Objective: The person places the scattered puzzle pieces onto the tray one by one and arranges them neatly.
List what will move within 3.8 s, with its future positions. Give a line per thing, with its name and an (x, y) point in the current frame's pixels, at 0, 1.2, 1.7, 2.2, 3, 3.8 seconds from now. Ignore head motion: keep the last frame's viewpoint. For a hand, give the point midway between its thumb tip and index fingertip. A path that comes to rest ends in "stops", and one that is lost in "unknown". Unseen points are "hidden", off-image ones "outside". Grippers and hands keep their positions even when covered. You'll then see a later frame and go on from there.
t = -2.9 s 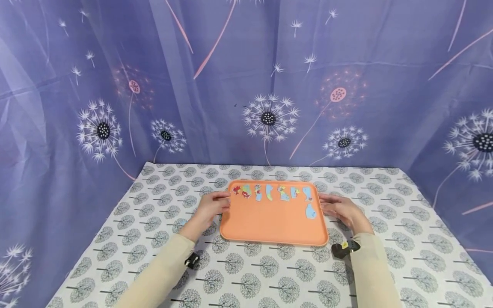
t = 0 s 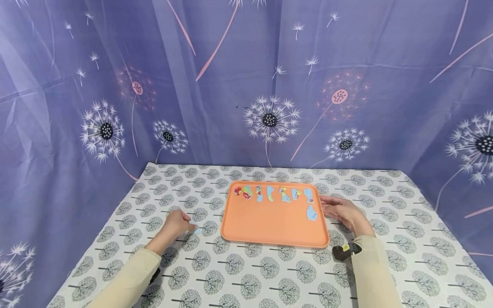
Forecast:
light blue puzzle piece: (196, 229) (209, 211) (236, 201) (263, 200) (293, 199) (295, 208)
left hand: (194, 225) (210, 206) (238, 200) (265, 197) (295, 197) (297, 207)

